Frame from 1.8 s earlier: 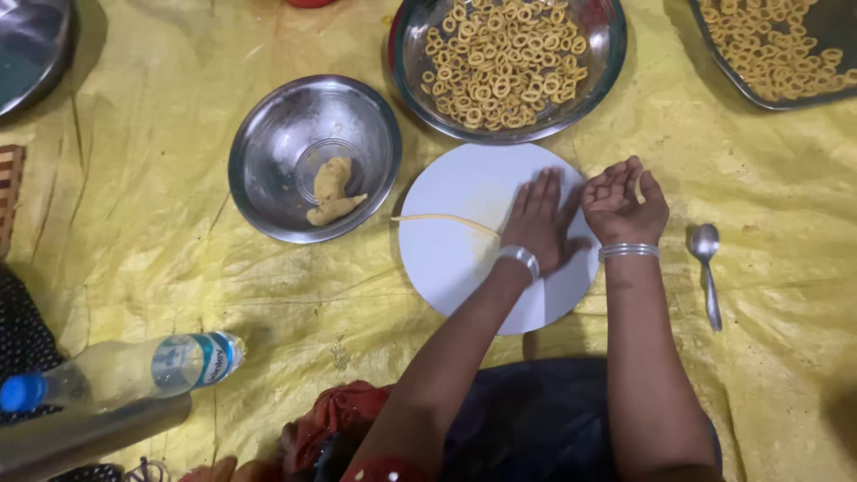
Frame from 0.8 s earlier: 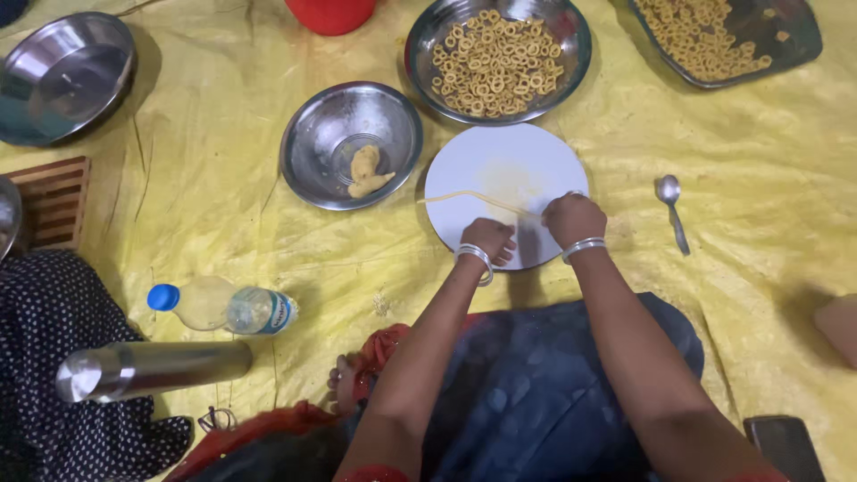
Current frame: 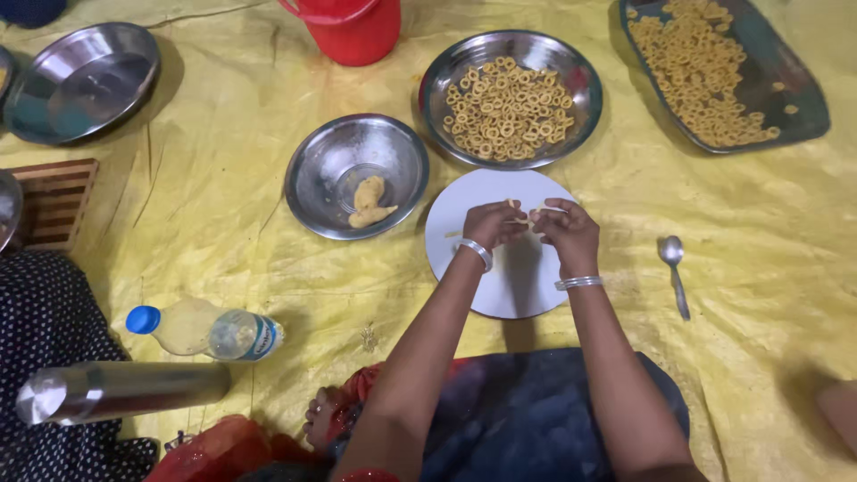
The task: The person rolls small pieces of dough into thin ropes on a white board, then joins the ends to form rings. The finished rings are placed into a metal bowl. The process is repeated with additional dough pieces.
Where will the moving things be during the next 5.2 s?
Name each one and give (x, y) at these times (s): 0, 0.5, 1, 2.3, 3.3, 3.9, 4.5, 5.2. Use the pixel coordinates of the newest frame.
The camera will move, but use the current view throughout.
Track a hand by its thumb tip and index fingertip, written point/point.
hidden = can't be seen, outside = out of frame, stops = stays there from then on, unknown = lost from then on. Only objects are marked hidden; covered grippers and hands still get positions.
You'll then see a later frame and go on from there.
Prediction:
thin dough rope: (520, 217) (508, 220) (512, 230) (502, 241) (500, 251) (478, 239) (484, 236) (507, 222)
small dough ring: hidden hidden hidden (498, 242) (477, 241) hidden hidden hidden
left hand: (513, 205)/(518, 207) (507, 213)/(507, 217) (514, 224)/(505, 233) (498, 232)/(495, 244) (483, 233)/(475, 241) (478, 161)/(473, 168) (485, 251)/(496, 249) (500, 219)/(501, 215)
right hand: (538, 220)/(545, 205) (518, 223)/(516, 215) (514, 227)/(515, 217) (510, 231)/(501, 229) (511, 245)/(511, 241) (510, 246)/(507, 243) (512, 236)/(511, 222) (516, 233)/(518, 213)

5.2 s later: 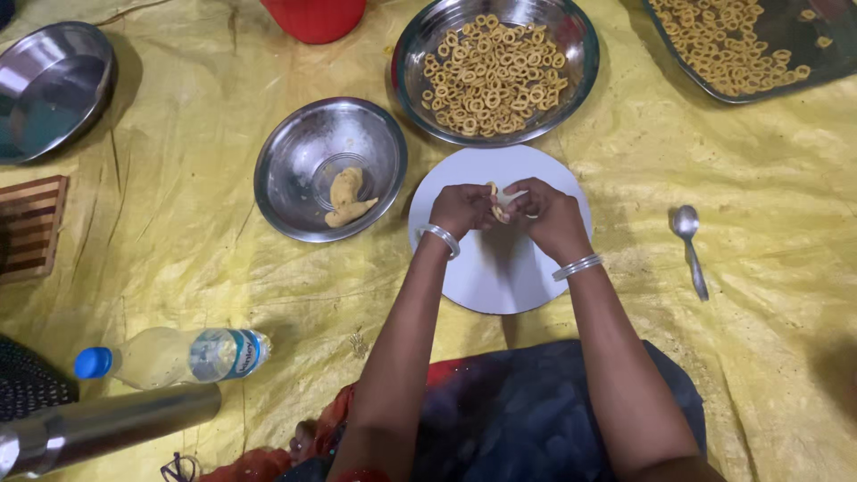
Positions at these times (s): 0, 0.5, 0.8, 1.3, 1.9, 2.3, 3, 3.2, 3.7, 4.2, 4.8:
thin dough rope: (499, 204) (501, 212) (503, 213) (502, 222) (499, 223) (517, 223) (504, 213) (510, 235) (510, 235) (510, 235) (500, 235)
small dough ring: hidden hidden (502, 222) (493, 231) (490, 230) (483, 227) (489, 237) (488, 232) (479, 226) hidden hidden
left hand: (492, 200)/(495, 195) (495, 213)/(499, 206) (498, 212)/(500, 208) (488, 217)/(478, 191) (487, 223)/(485, 195) (479, 225)/(479, 201) (486, 227)/(486, 208) (482, 231)/(486, 207) (475, 233)/(481, 212) (466, 147)/(463, 135) (473, 228)/(472, 226)
right hand: (508, 216)/(510, 194) (508, 215)/(507, 186) (509, 209)/(505, 195) (500, 224)/(495, 216) (500, 220)/(497, 216) (513, 213)/(510, 214) (505, 211)/(501, 211) (524, 194)/(516, 190) (522, 201)/(517, 195) (526, 193)/(520, 199) (523, 225)/(512, 212)

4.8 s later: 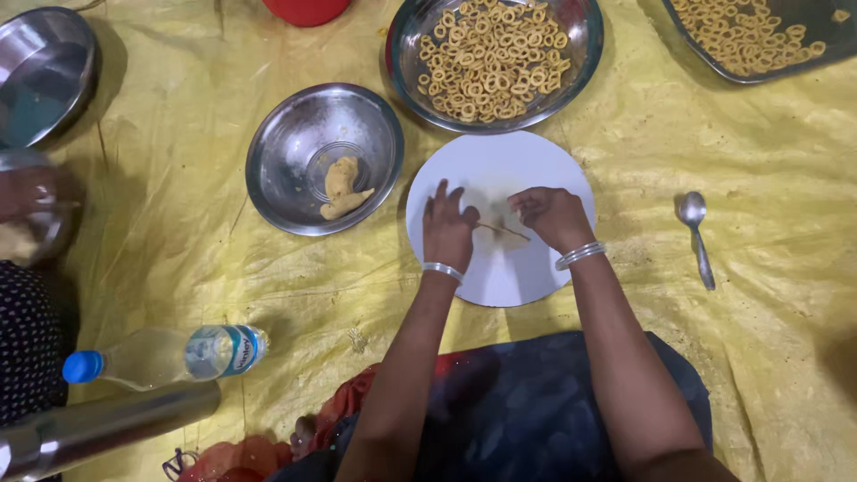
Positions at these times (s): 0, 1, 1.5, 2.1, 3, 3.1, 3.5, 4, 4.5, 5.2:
thin dough rope: (501, 229) (485, 225) (480, 224) (486, 209) (479, 228) (480, 219) (480, 218) (481, 195) (488, 214) (500, 241)
left hand: (473, 220)/(472, 218) (529, 253)/(516, 220) (520, 267)/(503, 219) (532, 241)/(510, 197) (531, 244)/(499, 196) (542, 220)/(507, 171) (548, 226)/(522, 175) (537, 186)/(522, 139) (534, 248)/(508, 195) (537, 256)/(512, 203)
right hand: (524, 217)/(513, 203) (535, 185)/(530, 178) (535, 184)/(529, 179) (533, 187)/(527, 180) (546, 174)/(541, 166) (554, 167)/(551, 157) (556, 166)/(560, 147) (545, 169)/(548, 150) (542, 173)/(546, 153) (544, 172)/(554, 148)

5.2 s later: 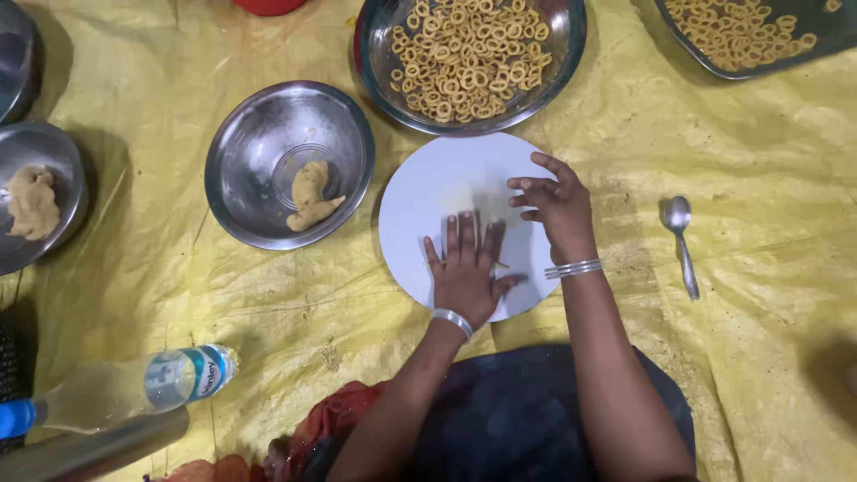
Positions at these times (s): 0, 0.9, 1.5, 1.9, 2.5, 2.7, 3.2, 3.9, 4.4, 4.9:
thin dough rope: (479, 261) (469, 220) (477, 258) (468, 191) (473, 199) (472, 193) (473, 248) (467, 242) (467, 244) (483, 234)
left hand: (520, 273)/(492, 218) (500, 191)/(482, 140) (489, 260)/(461, 213) (483, 182)/(456, 137) (488, 200)/(466, 153) (493, 181)/(466, 133) (514, 276)/(482, 227) (463, 253)/(446, 220) (481, 246)/(485, 241) (472, 230)/(472, 217)
right hand: (524, 188)/(534, 160) (521, 187)/(538, 157) (521, 187)/(537, 157) (523, 186)/(539, 158) (521, 188)/(536, 158) (522, 191)/(538, 159) (523, 190)/(536, 159) (512, 226)/(511, 208) (501, 238)/(504, 232) (499, 224)/(494, 208)

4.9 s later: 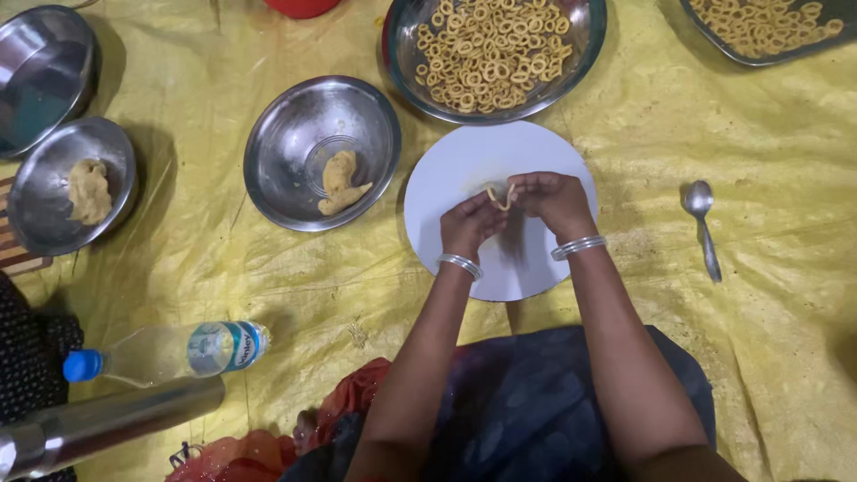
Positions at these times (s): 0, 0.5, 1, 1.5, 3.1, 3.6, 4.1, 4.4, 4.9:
thin dough rope: (502, 205) (496, 199) (503, 197) (507, 195) (523, 202) (504, 185) (501, 188) (502, 192) (502, 201)
left hand: (492, 205)/(492, 194) (485, 191)/(487, 188) (494, 194)/(495, 191) (490, 205)/(467, 172) (461, 69)/(460, 60) (494, 194)/(496, 193) (490, 178)/(491, 179) (496, 183)/(492, 174) (498, 188)/(489, 171)
right hand: (517, 198)/(513, 183) (511, 199)/(510, 189) (510, 197)/(509, 176) (507, 198)/(504, 183) (525, 181)/(520, 180) (522, 184)/(521, 169) (513, 189)/(510, 179) (509, 190)/(508, 179) (510, 182)/(505, 180)

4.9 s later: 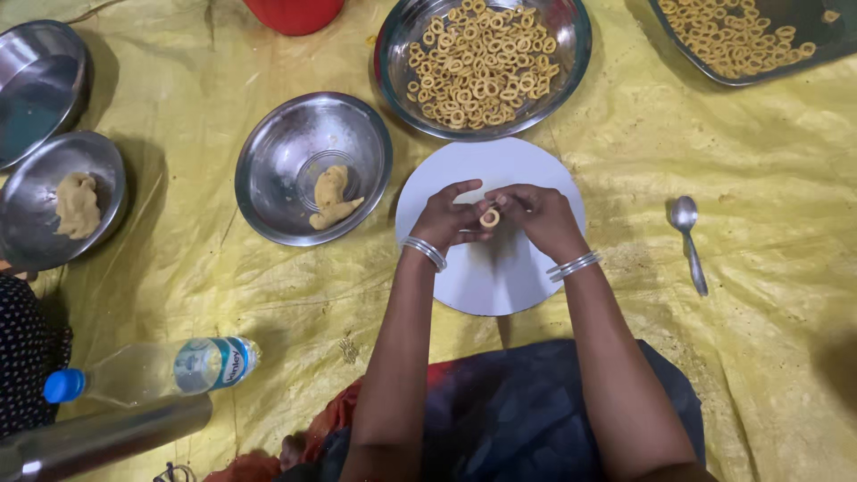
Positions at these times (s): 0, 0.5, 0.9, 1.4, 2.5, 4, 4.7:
tapered dough piece: (335, 213) (335, 213) (335, 213) (335, 213) (335, 213) (476, 241) (476, 250)
left hand: (487, 203)/(477, 186) (489, 219)/(480, 183) (483, 219)/(480, 187) (485, 208)/(478, 188) (461, 113)/(443, 90) (497, 251)/(465, 221) (501, 278)/(474, 229)
right hand: (498, 198)/(493, 196) (504, 201)/(498, 202) (497, 207)/(493, 208) (498, 210)/(495, 203) (535, 186)/(540, 162) (537, 191)/(538, 172) (535, 189)/(532, 174)

